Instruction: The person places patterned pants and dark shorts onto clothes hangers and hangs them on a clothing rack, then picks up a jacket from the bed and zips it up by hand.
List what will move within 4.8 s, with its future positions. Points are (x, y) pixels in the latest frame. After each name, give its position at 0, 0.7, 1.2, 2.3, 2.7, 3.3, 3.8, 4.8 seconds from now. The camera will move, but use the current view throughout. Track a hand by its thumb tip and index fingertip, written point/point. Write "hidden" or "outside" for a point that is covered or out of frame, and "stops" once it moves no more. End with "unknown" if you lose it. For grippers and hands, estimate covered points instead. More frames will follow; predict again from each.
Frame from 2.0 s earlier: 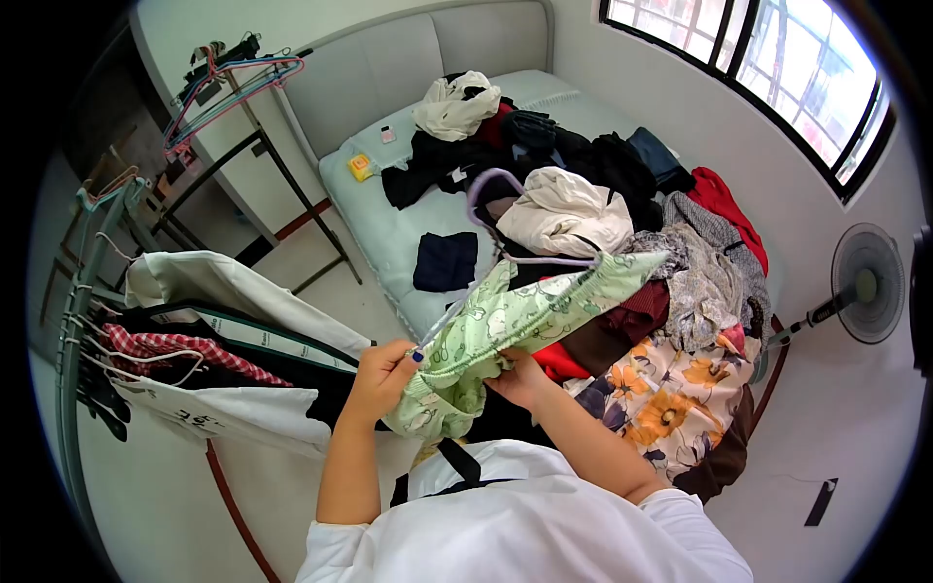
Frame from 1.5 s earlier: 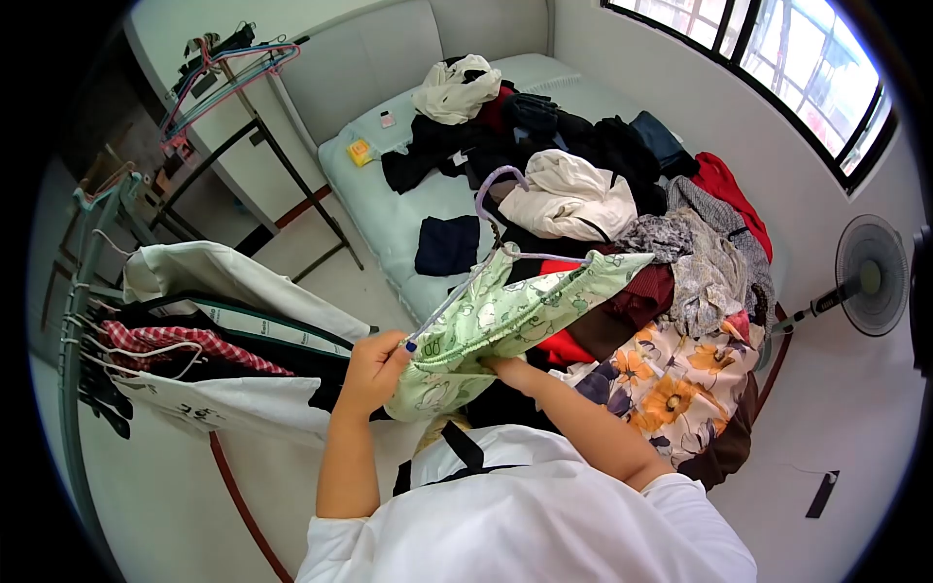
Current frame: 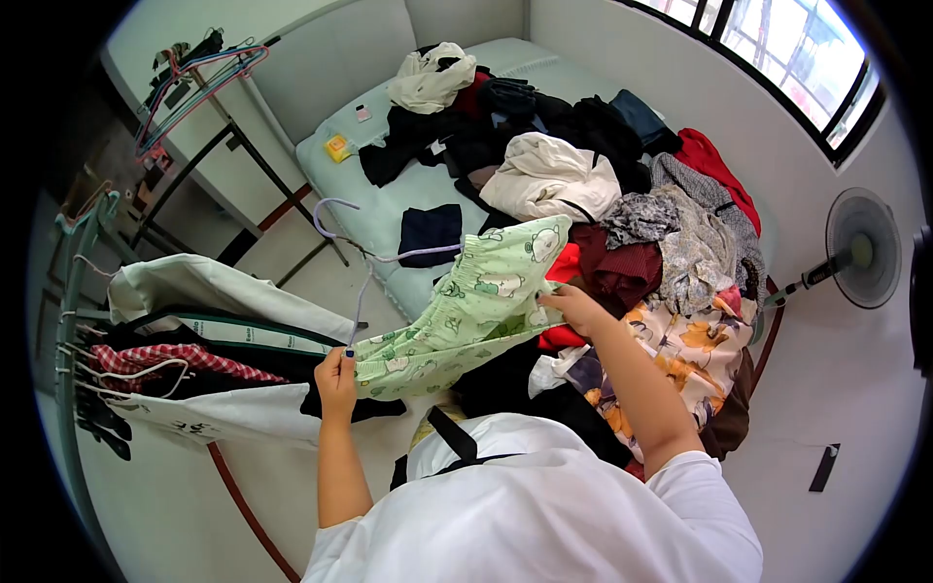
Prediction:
green patterned pants: (466, 313) (460, 314) (468, 324) (462, 332) (470, 335) (440, 334) (438, 334) (430, 335)
purple clothes hanger: (370, 258) (367, 254) (379, 280) (415, 300) (438, 308) (413, 300) (420, 302) (408, 306)
left hand: (351, 352)/(354, 358) (343, 347)/(346, 352) (349, 363)/(351, 367) (364, 374)/(363, 373) (381, 378)/(378, 375) (356, 377)/(353, 375) stops
right hand: (539, 295)/(533, 295) (525, 315)/(526, 310) (566, 284)/(560, 297) (575, 270)/(561, 288) (566, 283)/(565, 300) (511, 299)/(515, 288) (514, 291)/(525, 281) (502, 310)/(494, 280)

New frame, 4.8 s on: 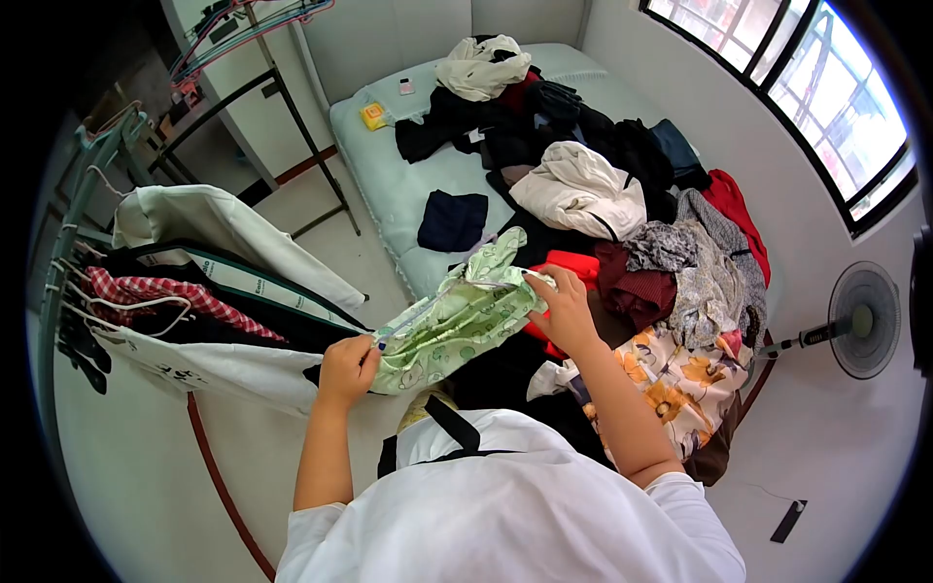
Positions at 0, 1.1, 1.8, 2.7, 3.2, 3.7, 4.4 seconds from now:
green patterned pants: (459, 321) (464, 329) (464, 320) (468, 314) (470, 295) (485, 278) (488, 305)
purple clothes hanger: (442, 287) (500, 252) (489, 244) (467, 234) (434, 220) (441, 203) (488, 245)
left hand: (376, 349)/(370, 348) (344, 324)/(346, 317) (355, 299)/(348, 276) (382, 353)/(375, 350) (395, 343)/(397, 349) (406, 334)/(411, 343) (417, 357)/(418, 359)
right hand: (533, 309)/(533, 278) (574, 298)/(568, 290) (570, 308)/(559, 290) (547, 267)/(556, 260) (539, 236)/(536, 251) (475, 318)/(486, 326) (537, 251)/(544, 224)

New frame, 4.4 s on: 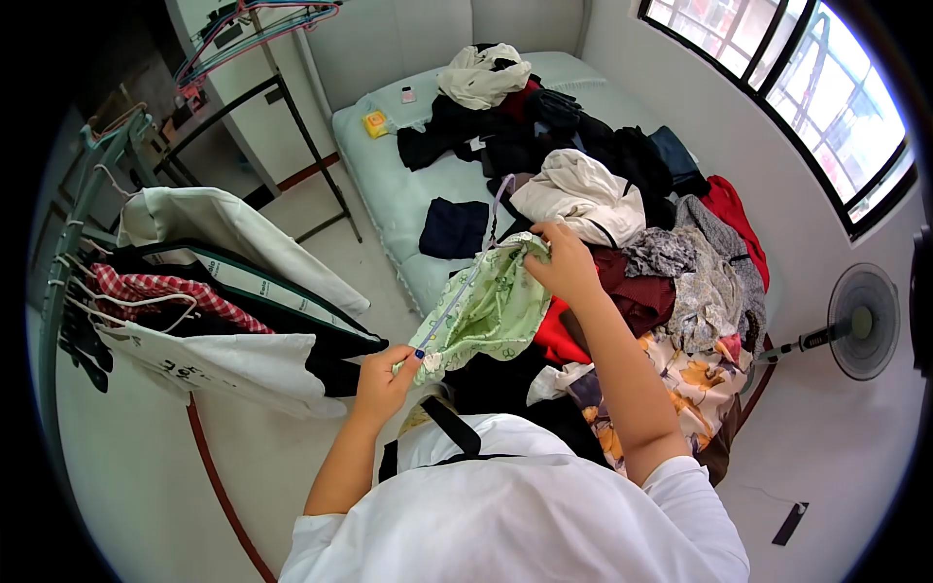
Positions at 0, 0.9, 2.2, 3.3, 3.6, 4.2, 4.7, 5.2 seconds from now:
green patterned pants: (488, 306) (493, 297) (470, 298) (479, 310) (486, 316) (495, 305) (501, 303) (492, 296)
purple clothes hanger: (488, 248) (462, 235) (474, 224) (473, 280) (472, 291) (490, 280) (503, 267) (524, 246)
left hand: (419, 356)/(420, 359) (407, 340)/(406, 345) (507, 365)/(504, 341) (412, 291)/(406, 287) (426, 325)/(420, 315) (419, 296)/(416, 265) (406, 261)/(410, 255) (368, 268)/(373, 256)
right hand: (536, 254)/(542, 228) (584, 258)/(589, 238) (495, 291)/(493, 288) (529, 319)/(536, 316) (537, 315)/(544, 313) (556, 304)/(559, 300) (569, 289)/(571, 285) (587, 273)/(585, 265)

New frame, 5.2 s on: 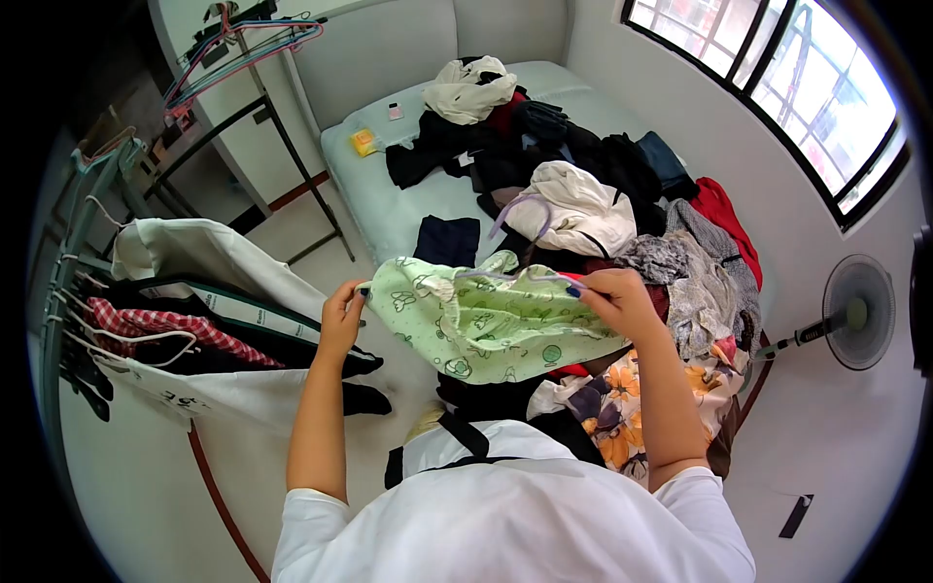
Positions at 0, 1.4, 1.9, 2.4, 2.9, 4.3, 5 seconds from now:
green patterned pants: (488, 321) (487, 329) (504, 352) (489, 363) (484, 372) (461, 329) (446, 324)
purple clothes hanger: (518, 271) (498, 287) (482, 312) (461, 423) (463, 430) (423, 288) (362, 259)
left hand: (363, 295)/(368, 284) (418, 316)/(401, 278) (423, 333)/(426, 315) (452, 390)/(457, 375) (453, 342)/(452, 334) (372, 318)/(367, 314) (324, 306)/(318, 306)
right hand: (581, 296)/(578, 287) (561, 306)/(559, 296) (557, 322)/(564, 314) (527, 389)/(536, 380) (524, 407)/(535, 398) (579, 298)/(576, 265) (569, 282)/(571, 250)

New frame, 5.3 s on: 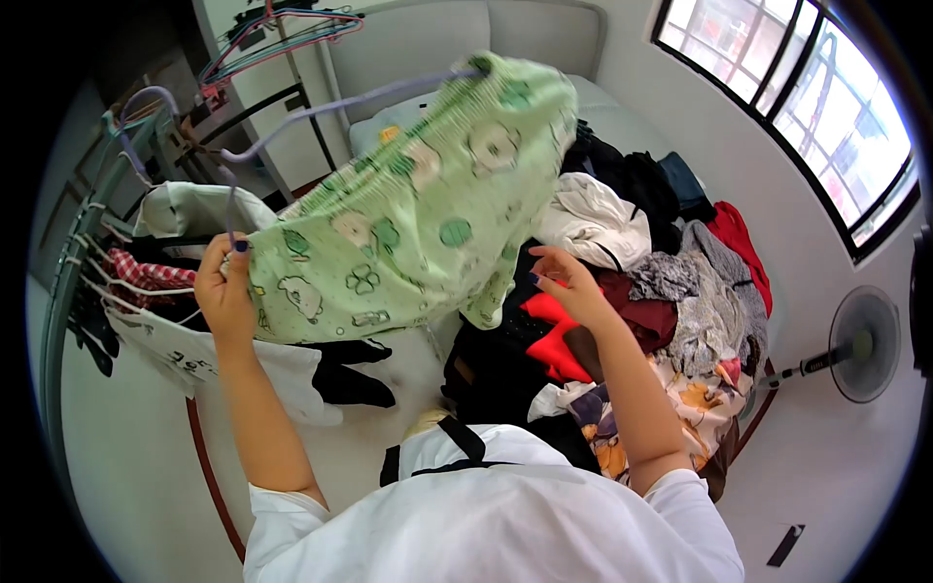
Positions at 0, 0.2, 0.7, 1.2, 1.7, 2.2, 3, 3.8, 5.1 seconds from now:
green patterned pants: (415, 219) (345, 224) (192, 391) outside outside outside (162, 469) (132, 448) (101, 423)
purple clothes hanger: (230, 157) (161, 198) (95, 417) outside (195, 579) (157, 537) (135, 387) (122, 368) (89, 320)
left hand: (240, 243)/(245, 248) (180, 290)/(189, 292) (130, 463)/(141, 465) outside outside (220, 539)/(216, 535) (182, 474)/(172, 473) (132, 421)/(131, 420) (106, 379)/(103, 369)
right hand: (533, 287)/(531, 251) (503, 271)/(520, 220) (401, 310)/(407, 243) (330, 461)/(321, 457) outside/(258, 576) (255, 578)/(249, 557) (226, 395)/(232, 390) (197, 375)/(198, 368) (160, 351)/(155, 337)

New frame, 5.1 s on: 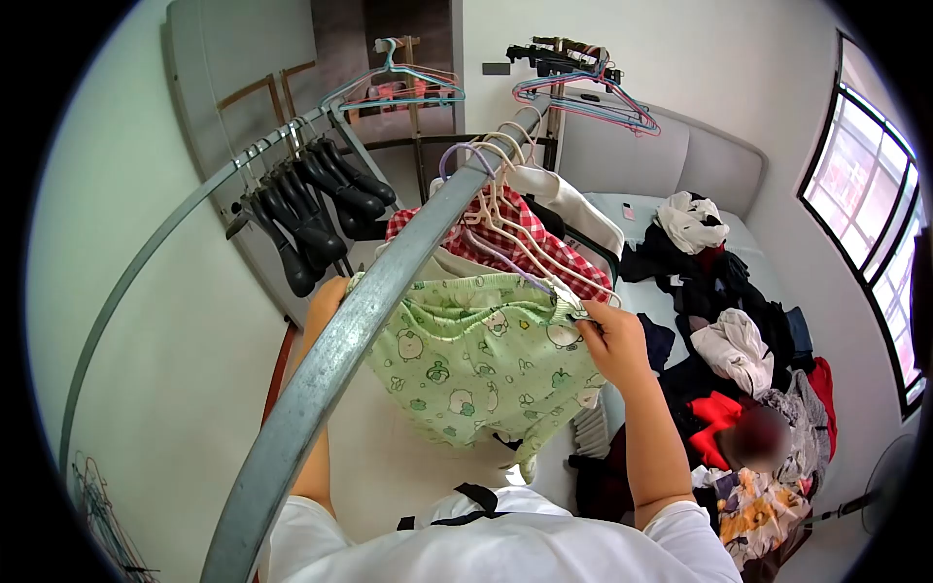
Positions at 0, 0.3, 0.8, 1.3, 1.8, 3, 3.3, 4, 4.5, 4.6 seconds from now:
green patterned pants: (478, 361) (480, 364) (488, 356) (476, 363) (481, 358) (469, 346) (573, 426) stops
purple clothes hanger: (466, 230) (468, 232) (472, 223) (472, 239) (472, 238) (495, 255) (495, 255) hidden hidden hidden
left hand: (366, 301)/(359, 287) (382, 292)/(375, 281) (379, 265)/(370, 270) (384, 269)/(373, 271) (385, 270)/(382, 259) (519, 569)/(584, 563) (713, 371)/(722, 354) (626, 410)/(623, 405) (616, 428)/(614, 423) (623, 415)/(615, 417)
right hand: (582, 326)/(581, 310) (586, 327)/(587, 308) (588, 317)/(589, 300) (570, 341)/(569, 326) (576, 340)/(578, 327) (601, 370)/(624, 342) (648, 361)/(658, 345) (681, 412)/(689, 400) (671, 393)/(673, 394) (656, 404)/(656, 404)

